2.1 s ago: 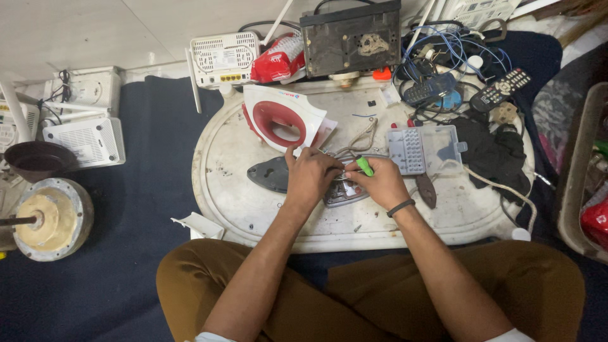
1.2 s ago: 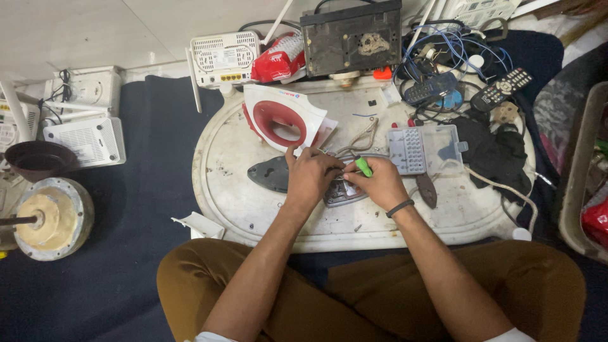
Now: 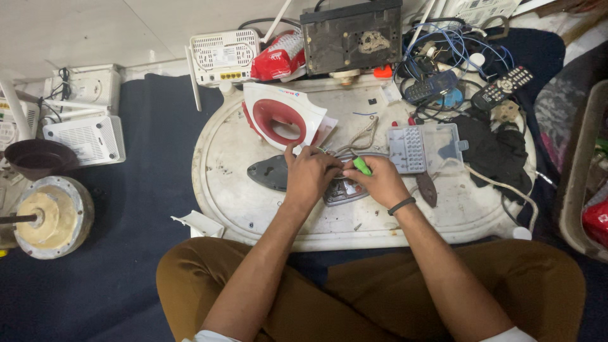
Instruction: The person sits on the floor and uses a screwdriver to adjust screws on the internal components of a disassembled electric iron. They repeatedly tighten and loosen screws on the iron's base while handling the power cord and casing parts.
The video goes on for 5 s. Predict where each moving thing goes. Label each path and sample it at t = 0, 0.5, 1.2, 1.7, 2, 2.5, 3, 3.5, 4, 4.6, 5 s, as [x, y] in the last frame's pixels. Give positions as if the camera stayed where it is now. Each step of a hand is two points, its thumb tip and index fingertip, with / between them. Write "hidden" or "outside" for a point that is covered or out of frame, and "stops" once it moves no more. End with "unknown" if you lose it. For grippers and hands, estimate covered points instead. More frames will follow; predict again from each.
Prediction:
green-handled screwdriver: [362, 165] [363, 165] [365, 163] [367, 165] [365, 167] [359, 172] [358, 176] [357, 177] [356, 179] stops
right hand: [346, 173]/[346, 172] [347, 174]/[349, 171] [350, 163]/[360, 173] [347, 174]/[347, 170] [346, 173]/[348, 170] [344, 179]/[351, 169] [349, 180]/[350, 168] [349, 180]/[354, 170] [351, 185]/[351, 169] [348, 183]/[354, 174] [353, 186]/[351, 175]

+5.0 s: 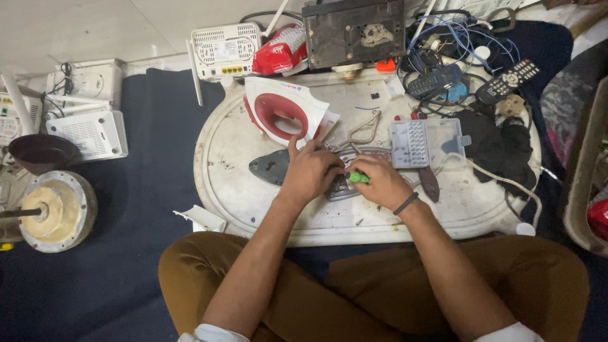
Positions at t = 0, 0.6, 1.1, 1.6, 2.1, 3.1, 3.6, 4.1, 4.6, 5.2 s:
green-handled screwdriver: [357, 178] [359, 171] [357, 170] [356, 170] [351, 174] [367, 156] [350, 168] [347, 170] [341, 173] [344, 175]
left hand: [339, 172]/[339, 169] [336, 170]/[340, 165] [329, 183]/[333, 169] [333, 181]/[333, 167] [332, 184]/[330, 157] [335, 179]/[329, 153] [335, 181]/[331, 155] [334, 186]/[336, 169] [325, 160]/[332, 158] [335, 161]/[332, 161]
right hand: [353, 182]/[351, 170] [345, 175]/[354, 168] [347, 173]/[353, 166] [347, 173]/[352, 164] [347, 179]/[348, 169] [355, 157]/[368, 157] [347, 172]/[348, 163] [351, 174]/[348, 166] stops

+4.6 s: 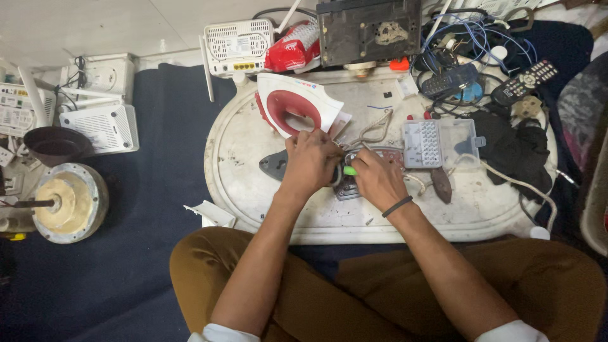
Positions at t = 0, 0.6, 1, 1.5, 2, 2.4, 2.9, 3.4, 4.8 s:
green-handled screwdriver: [350, 171] [352, 172] [355, 175] [359, 175] [358, 176] [361, 172] [373, 160] [363, 164] [373, 162]
dark grey pointed iron cover plate: [278, 165] [278, 165] [278, 165] [278, 165] [278, 165] [278, 165] [278, 165] [279, 168] [321, 155]
left hand: [334, 157]/[341, 156] [343, 159]/[340, 158] [346, 141]/[343, 139] [344, 152]/[347, 148] [351, 146]/[349, 140] [348, 143]/[348, 137] [349, 152]/[343, 139] [327, 192]/[343, 159] [327, 165]/[335, 139]
right hand: [358, 172]/[356, 167] [360, 176]/[358, 168] [359, 183]/[357, 166] [359, 180]/[360, 170] [360, 182]/[358, 169] [361, 178]/[360, 168] [360, 163]/[365, 151] [359, 169]/[361, 157] [365, 165]/[358, 151]

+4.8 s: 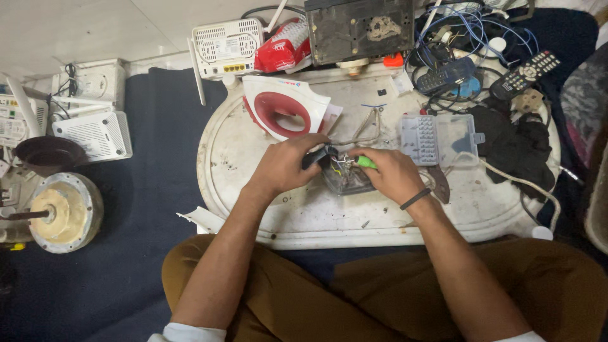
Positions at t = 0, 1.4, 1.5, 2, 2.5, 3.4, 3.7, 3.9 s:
green-handled screwdriver: [366, 162] [360, 157] [352, 168] [342, 190] [361, 176] [364, 162] stops
metal iron soleplate with thermostat: [353, 176] [359, 173] [357, 179] [352, 206] [355, 204] [329, 181] [332, 182] [339, 181]
dark grey pointed iron cover plate: [312, 157] [257, 158] [257, 152] [254, 191] [253, 189] hidden hidden hidden
left hand: [317, 167]/[325, 140] [320, 157]/[336, 132] [323, 159]/[339, 138] [312, 177]/[325, 158] [312, 176]/[321, 169] [311, 210]/[328, 151] [313, 211]/[331, 152] [316, 213]/[332, 149]
right hand: [358, 166]/[350, 152] [359, 164]/[358, 159] [356, 171]/[353, 167] [339, 206]/[344, 194] [349, 197]/[364, 188] [352, 170]/[350, 161] [345, 175]/[345, 165] [352, 174]/[351, 157]

